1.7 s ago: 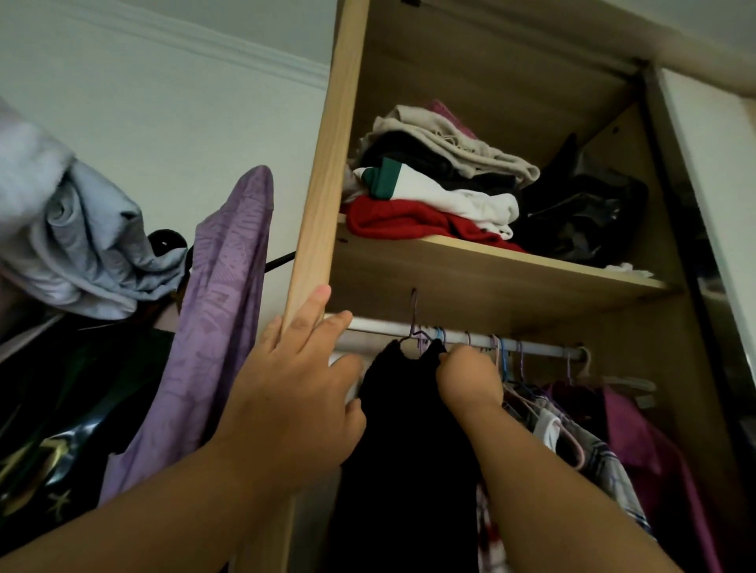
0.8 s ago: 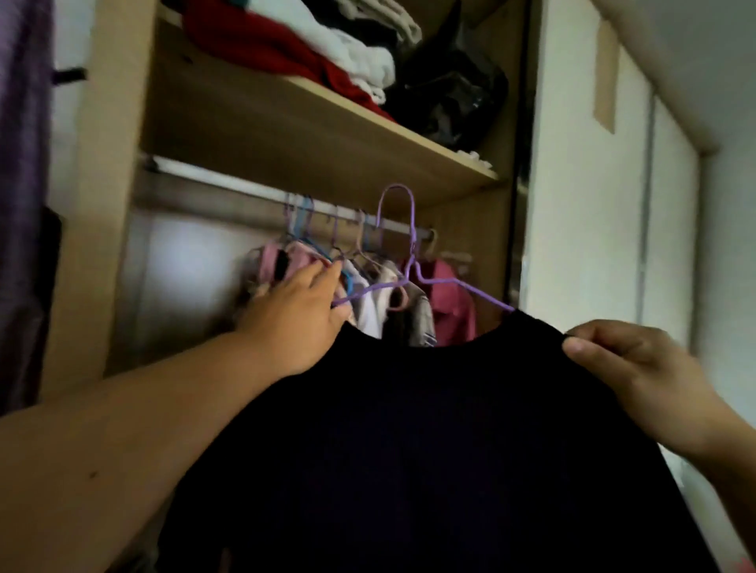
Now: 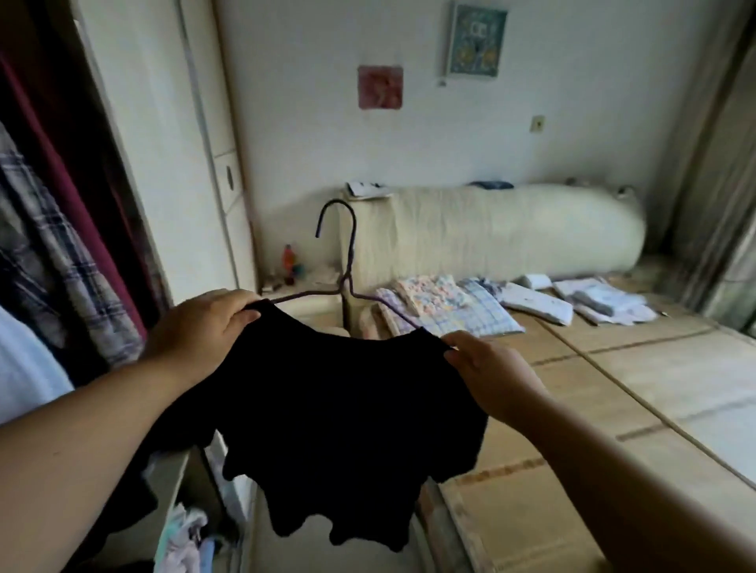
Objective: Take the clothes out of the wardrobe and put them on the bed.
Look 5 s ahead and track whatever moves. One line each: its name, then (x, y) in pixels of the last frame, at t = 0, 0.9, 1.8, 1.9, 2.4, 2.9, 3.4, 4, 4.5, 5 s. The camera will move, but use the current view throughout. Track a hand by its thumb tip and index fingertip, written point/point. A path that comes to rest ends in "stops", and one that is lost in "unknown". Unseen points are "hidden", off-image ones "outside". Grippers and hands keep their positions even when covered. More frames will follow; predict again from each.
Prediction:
black top on a purple hanger: (343, 419) outside outside outside stops
left hand: (261, 308)/(266, 303) outside outside outside (631, 494)/(626, 452) (331, 380)/(325, 325) outside unknown
right hand: (446, 348)/(437, 338) outside outside outside (647, 493)/(629, 448) (351, 370)/(331, 327) outside outside outside outside

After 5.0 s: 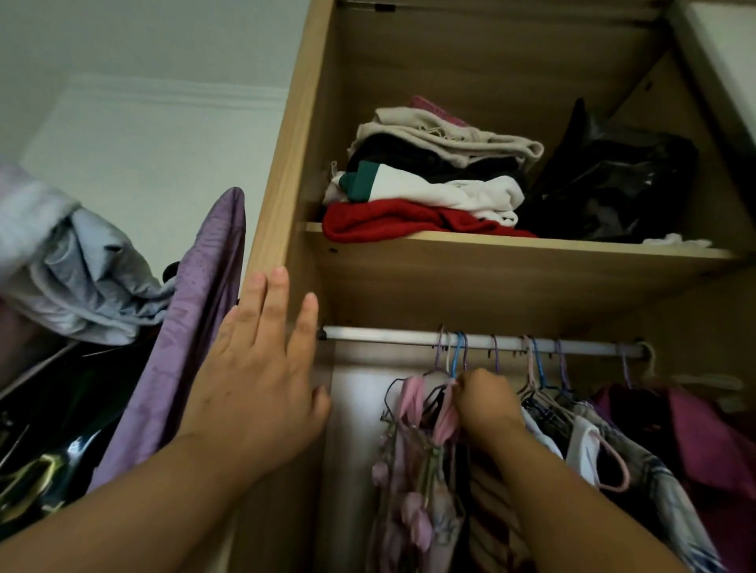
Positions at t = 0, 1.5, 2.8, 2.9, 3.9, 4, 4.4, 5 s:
left hand: (322, 380)/(297, 300) outside unknown

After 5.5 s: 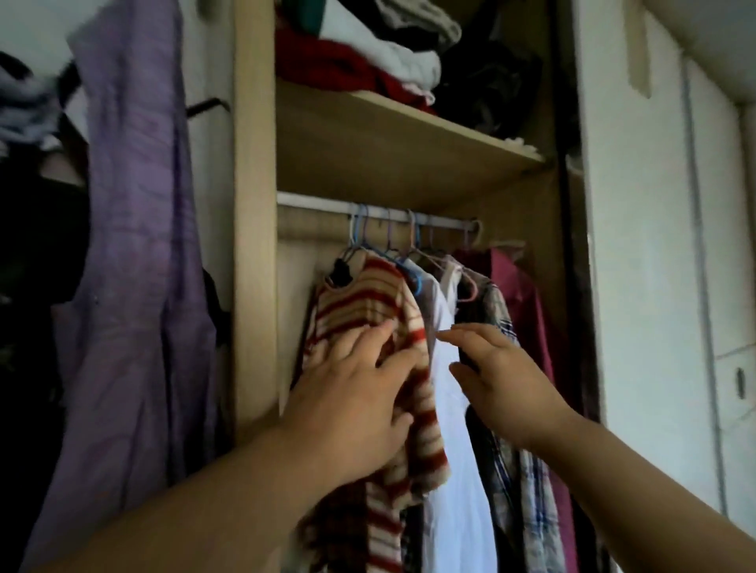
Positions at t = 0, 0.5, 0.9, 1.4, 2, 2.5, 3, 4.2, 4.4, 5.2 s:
red and white striped shirt on a hanger: (378, 396) (387, 362) (366, 340) (371, 314) (450, 322) (600, 416) outside hidden hidden hidden
left hand: (420, 399)/(425, 323) (335, 224)/(344, 138) (336, 197)/(334, 138) (326, 206)/(310, 172) (384, 215)/(369, 178) (459, 282)/(453, 292) (688, 441)/(691, 454) unknown
right hand: (451, 365)/(434, 329) (395, 273)/(390, 268) (382, 261)/(378, 262) (399, 236)/(392, 244) (522, 233)/(508, 225) (744, 322)/(718, 313) outside unknown

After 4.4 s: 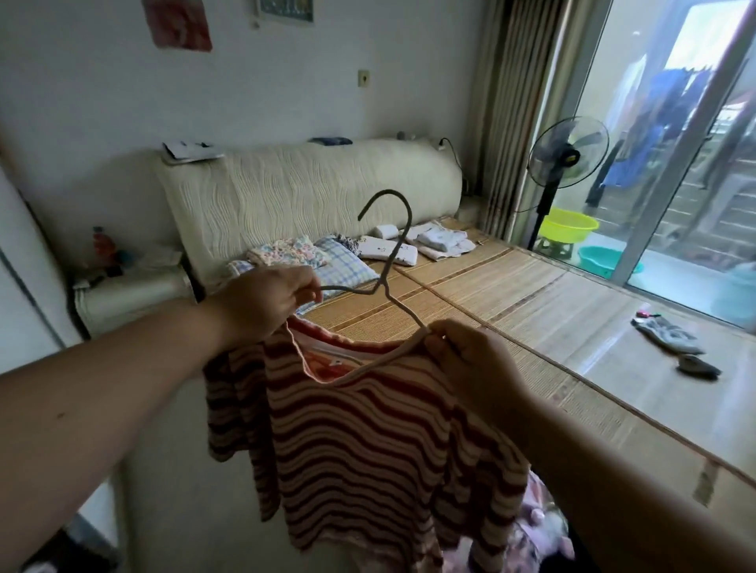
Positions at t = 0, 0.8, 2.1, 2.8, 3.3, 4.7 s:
red and white striped shirt on a hanger: (360, 449) (390, 524) (523, 485) (470, 394) stops
left hand: (317, 291)/(323, 297) (316, 336)/(321, 346) (496, 430)/(493, 412) (378, 341)/(377, 318) (14, 345)/outside unknown
right hand: (427, 338)/(413, 340) (507, 467)/(495, 465) (578, 481)/(587, 462) (394, 340)/(379, 308) (61, 340)/(7, 283) unknown

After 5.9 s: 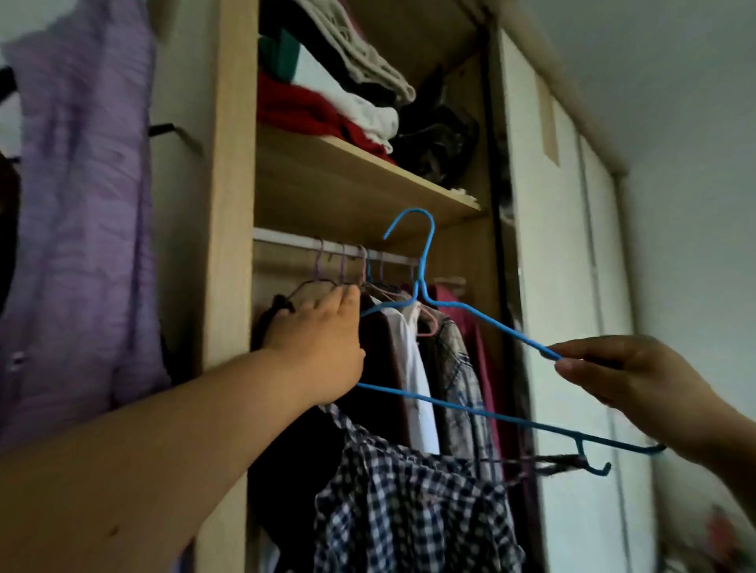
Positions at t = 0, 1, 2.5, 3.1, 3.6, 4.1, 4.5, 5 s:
left hand: (366, 344)/(358, 278) outside unknown

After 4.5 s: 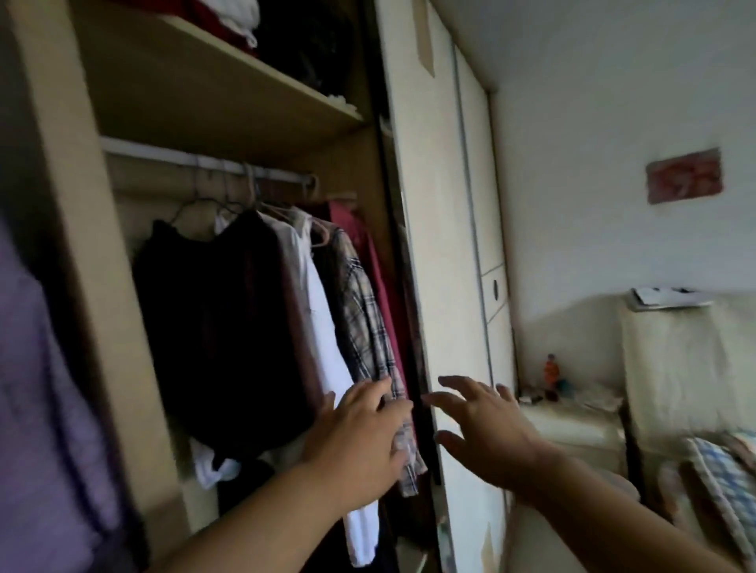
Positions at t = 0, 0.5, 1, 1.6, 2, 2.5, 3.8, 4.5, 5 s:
dark maroon top on a purple hanger: (224, 337) (224, 337) (231, 292) (228, 290) (241, 269) (325, 320) outside hidden hidden
left hand: (409, 440)/(416, 386) (255, 274)/(256, 223) (175, 163)/(147, 156) (175, 147)/(145, 136) (170, 150)/(141, 137) (213, 173)/(193, 150) outside unknown
right hand: (430, 428)/(416, 382) (297, 280)/(286, 243) (249, 228)/(256, 201) (244, 220)/(240, 222) (260, 188)/(262, 192) (354, 234)/(349, 230) unknown

